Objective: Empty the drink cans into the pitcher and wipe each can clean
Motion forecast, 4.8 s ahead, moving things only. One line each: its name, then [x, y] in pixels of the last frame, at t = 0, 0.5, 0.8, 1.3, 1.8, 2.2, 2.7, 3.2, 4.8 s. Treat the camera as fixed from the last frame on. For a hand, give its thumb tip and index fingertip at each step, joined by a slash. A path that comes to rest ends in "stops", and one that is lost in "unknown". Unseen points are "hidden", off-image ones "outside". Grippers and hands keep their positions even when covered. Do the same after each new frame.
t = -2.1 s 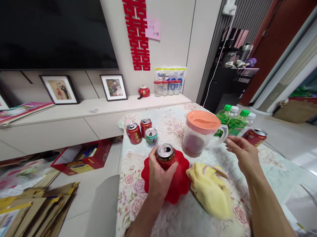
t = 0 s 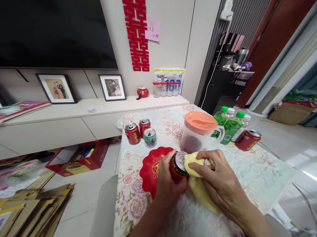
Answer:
open red drink can with dark rim band: [178, 167] [186, 171] [178, 166] [177, 166] [183, 159] [181, 159] [179, 167] [172, 164] [175, 165]
yellow cloth: [201, 181] [205, 170] [214, 186] [197, 182] [203, 184] [202, 183] [206, 189] [198, 194] [208, 194]
left hand: [184, 174]/[175, 152] [188, 181]/[182, 155] [184, 174]/[172, 151] [190, 177]/[173, 152] [188, 162]/[173, 143] [187, 164]/[172, 144] [186, 175]/[167, 152] [179, 167]/[158, 148] [183, 170]/[165, 152]
right hand: [199, 169]/[189, 167] [204, 162]/[194, 158] [214, 163]/[201, 159] [194, 162]/[186, 152] [198, 150]/[187, 150] [199, 163]/[195, 148] [198, 158]/[185, 154] [188, 159]/[180, 165] [199, 168]/[189, 151]

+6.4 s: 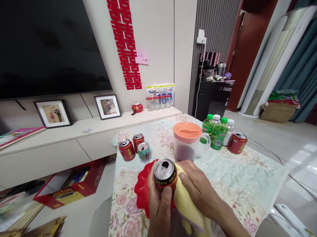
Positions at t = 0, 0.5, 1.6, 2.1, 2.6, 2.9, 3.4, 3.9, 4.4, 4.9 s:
yellow cloth: [189, 201] [192, 200] [191, 198] [189, 200] [194, 205] [191, 198] [186, 202] [189, 202] [188, 200] [190, 205]
left hand: [165, 181]/[156, 165] [173, 183]/[161, 166] [173, 181]/[160, 165] [173, 183]/[158, 165] [168, 179]/[155, 165] [171, 179]/[161, 165] unknown
right hand: [179, 172]/[171, 173] [184, 170]/[174, 168] [182, 167]/[175, 169] [180, 178]/[171, 166] [178, 171]/[180, 184] [182, 169]/[174, 168] [178, 175]/[170, 171] [179, 170]/[173, 173] [181, 180]/[173, 173] [180, 175]/[175, 177]

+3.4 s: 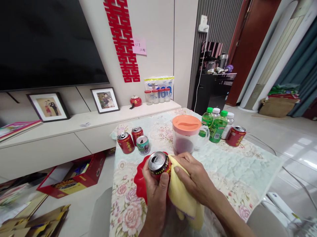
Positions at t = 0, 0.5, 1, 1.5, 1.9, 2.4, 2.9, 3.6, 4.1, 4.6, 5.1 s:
right hand: [176, 166]/[169, 163] [177, 162]/[172, 164] [180, 171]/[171, 164] [178, 166]/[174, 168] [181, 167]/[175, 158] [178, 163]/[171, 161] [179, 162]/[173, 162] [178, 165]/[173, 161] [178, 164]/[173, 165] [179, 167]/[175, 160] [180, 167]/[175, 168]

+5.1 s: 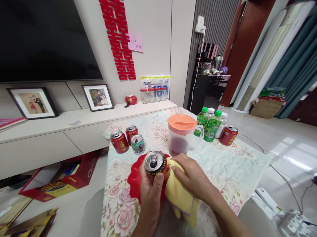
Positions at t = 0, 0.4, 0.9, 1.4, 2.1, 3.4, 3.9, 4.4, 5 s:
left hand: [158, 170]/[151, 158] [165, 170]/[157, 158] [157, 171]/[150, 160] [157, 169]/[151, 157] [158, 168]/[148, 157] [153, 169]/[147, 157] [163, 169]/[155, 158] [151, 167]/[149, 158] [159, 168]/[152, 157]
right hand: [174, 166]/[170, 167] [176, 165]/[170, 160] [174, 171]/[172, 170] [174, 165]/[172, 165] [176, 177]/[170, 176] [178, 179]/[172, 172] [177, 172]/[175, 164] [170, 181]/[170, 178] [173, 172]/[174, 170]

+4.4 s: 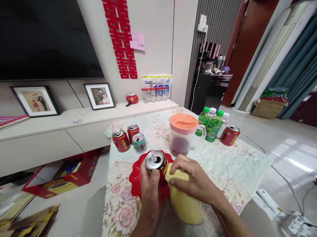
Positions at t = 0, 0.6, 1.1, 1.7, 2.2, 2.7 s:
left hand: [153, 166]/[151, 157] [161, 167]/[154, 156] [160, 166]/[155, 157] [160, 167]/[150, 155] [156, 167]/[151, 155] [153, 168]/[148, 156]
right hand: [171, 180]/[172, 177] [175, 171]/[176, 169] [173, 179]/[171, 176] [176, 177]/[174, 174] [172, 181]/[171, 177] [178, 175]/[174, 172]

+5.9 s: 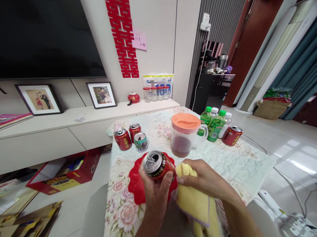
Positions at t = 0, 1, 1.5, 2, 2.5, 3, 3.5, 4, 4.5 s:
open red drink can with dark rim band: [159, 167] [161, 166] [164, 167] [161, 167] [163, 166] [165, 164] [165, 166] [164, 166] [163, 164]
yellow cloth: [196, 199] [189, 198] [188, 191] [187, 194] [187, 190] [186, 187] [188, 191] [188, 188] [188, 192]
left hand: [168, 169]/[149, 158] [166, 169]/[153, 156] [171, 171]/[158, 157] [164, 170]/[153, 156] [168, 169]/[155, 154] [165, 167]/[156, 154] stops
right hand: [178, 179]/[181, 178] [177, 163]/[174, 172] [182, 165]/[175, 154] [177, 165]/[171, 167] [180, 164]/[174, 155] [180, 161]/[173, 154] [178, 162]/[172, 159] [180, 166]/[176, 162] [179, 166]/[174, 164]

